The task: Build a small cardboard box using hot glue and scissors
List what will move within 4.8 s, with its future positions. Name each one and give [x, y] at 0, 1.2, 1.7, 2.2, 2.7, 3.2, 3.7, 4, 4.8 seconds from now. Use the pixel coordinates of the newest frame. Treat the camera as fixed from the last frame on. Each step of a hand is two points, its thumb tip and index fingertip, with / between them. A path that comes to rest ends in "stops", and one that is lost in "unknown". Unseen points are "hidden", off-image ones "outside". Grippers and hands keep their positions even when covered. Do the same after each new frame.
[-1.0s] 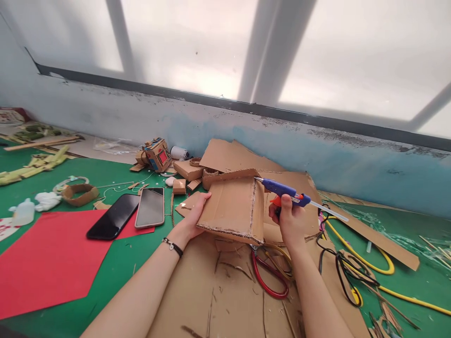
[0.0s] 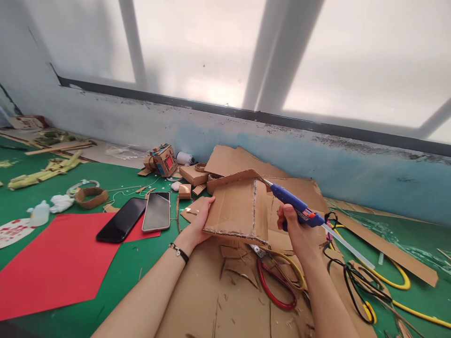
small cardboard box: [237, 207] [239, 211] [239, 211] [233, 202] [227, 193] [231, 195] [233, 196] [236, 201] [248, 213]
blue hot glue gun: [295, 205] [292, 204] [292, 205] [292, 205] [289, 196] [284, 214] [309, 200] [267, 211] [297, 200]
right hand: [282, 202]/[281, 212] [281, 201]/[284, 219] [279, 201]/[282, 217] [280, 201]/[283, 219] [278, 199]/[281, 204] [300, 225]/[287, 215] [295, 215]/[296, 204] [260, 217]/[260, 216] [289, 201]/[291, 220]

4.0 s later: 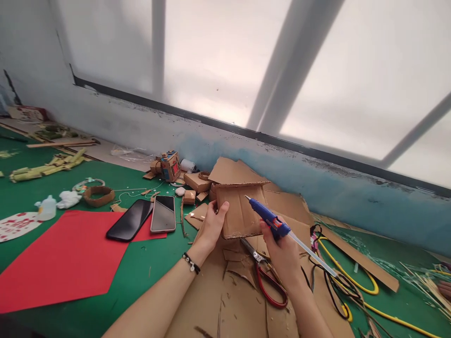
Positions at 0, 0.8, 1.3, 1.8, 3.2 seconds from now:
small cardboard box: [240, 208] [250, 220] [251, 222] [252, 223] [248, 215]
blue hot glue gun: [268, 218] [293, 210] [289, 211] [292, 212] [288, 207]
left hand: [226, 201]/[223, 201] [231, 205]/[231, 210] [233, 206]/[233, 212] [232, 206]/[233, 212] [230, 203]/[227, 207]
right hand: [263, 223]/[261, 223] [287, 211]/[287, 228] [283, 212]/[284, 228] [285, 213]/[287, 230] [283, 207]/[283, 224]

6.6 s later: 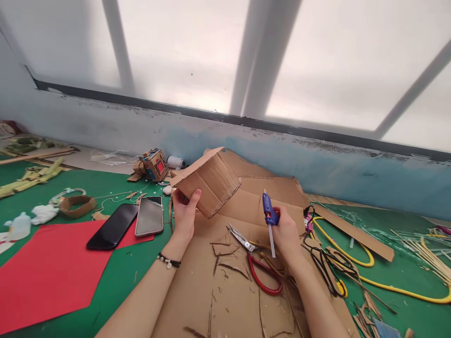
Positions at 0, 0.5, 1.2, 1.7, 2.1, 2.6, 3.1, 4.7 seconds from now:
small cardboard box: [209, 182] [213, 186] [215, 194] [200, 196] [205, 199] [218, 196] [228, 210] [206, 262]
blue hot glue gun: [269, 209] [280, 205] [281, 212] stops
scissors with red and yellow handles: [256, 256] [256, 256] [252, 254] [295, 260] [262, 275] [292, 261] [285, 249] [289, 264]
left hand: [200, 190]/[188, 185] [202, 190]/[193, 188] [204, 190]/[192, 189] [206, 216]/[179, 197] [213, 220]/[188, 201] [224, 214]/[204, 187] [233, 230]/[216, 201] [184, 223]/[195, 217]
right hand: [268, 216]/[270, 211] [288, 214]/[284, 204] [270, 266]/[256, 250] [281, 250]/[291, 250] [256, 262]/[256, 265] [264, 258]/[279, 246] [270, 253]/[283, 239] [271, 263]/[288, 252]

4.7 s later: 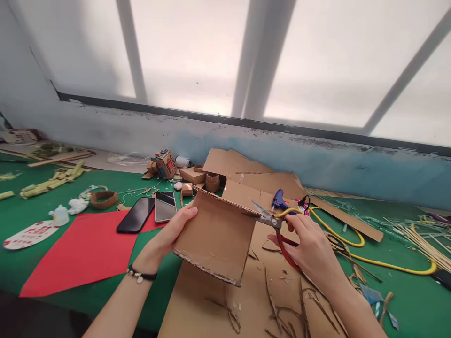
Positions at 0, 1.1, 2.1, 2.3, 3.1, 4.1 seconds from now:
small cardboard box: [217, 236] [208, 211] [213, 235] [213, 236] [213, 232] [216, 223]
scissors with red and yellow handles: [282, 227] [289, 220] [282, 224] [280, 225] [280, 228] [277, 231]
left hand: [199, 204]/[205, 203] [195, 191]/[202, 198] [197, 199]/[205, 206] [200, 199]/[206, 203] [205, 202]/[205, 203] [208, 212]/[203, 195]
right hand: [270, 235]/[284, 227] [307, 213]/[269, 229] [270, 229]/[284, 223] [269, 229]/[283, 222] [285, 224]/[286, 227] [282, 227]/[280, 225]

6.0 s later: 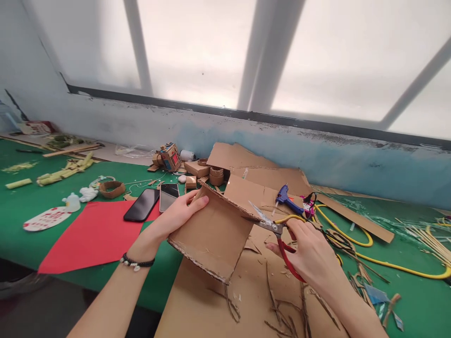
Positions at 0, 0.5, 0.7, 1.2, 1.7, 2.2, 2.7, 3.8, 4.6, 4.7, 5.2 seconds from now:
small cardboard box: [214, 233] [211, 230] [210, 229] [208, 231] [210, 239] [212, 240] [210, 245] [214, 228] [214, 236] [214, 236] [220, 248]
scissors with red and yellow handles: [284, 233] [291, 231] [283, 226] [278, 225] [275, 228] [277, 231] [280, 238] [286, 236] [274, 244] [275, 243] [279, 235]
right hand: [270, 238]/[283, 232] [276, 238]/[296, 237] [267, 232]/[285, 231] [265, 230]/[281, 225] [262, 231]/[277, 227] [264, 232]/[280, 231] [276, 236]/[283, 234] [294, 226]/[286, 220] [285, 241]/[280, 242] [288, 240]/[283, 244] [287, 236]/[289, 238]

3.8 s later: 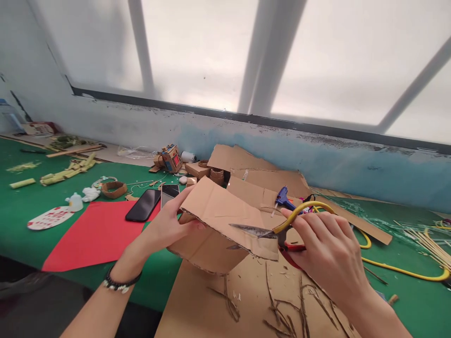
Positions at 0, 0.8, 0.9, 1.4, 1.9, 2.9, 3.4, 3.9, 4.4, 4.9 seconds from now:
small cardboard box: [215, 227] [215, 235] [215, 235] [221, 247] [228, 237] [228, 248] [225, 247] [226, 245] [226, 241] [230, 242]
scissors with red and yellow handles: [285, 236] [274, 244] [275, 243] [278, 236] [284, 234] [280, 237] [274, 230] [264, 224] [255, 217] [250, 213]
left hand: [210, 219]/[204, 186] [212, 220]/[209, 193] [212, 219]/[209, 193] [221, 208]/[218, 199] [231, 198]/[223, 192] [227, 210]/[221, 207] [224, 210]/[213, 196] [226, 214]/[218, 204] [225, 213]/[214, 198] [228, 211]/[219, 202]
right hand: [293, 227]/[285, 221] [284, 241]/[279, 242] [287, 240]/[282, 244] [287, 236]/[288, 239] [276, 244]/[292, 245] [271, 243]/[294, 248] [263, 235]/[291, 240] [253, 229]/[271, 224] [244, 223]/[264, 220] [239, 216]/[262, 216]

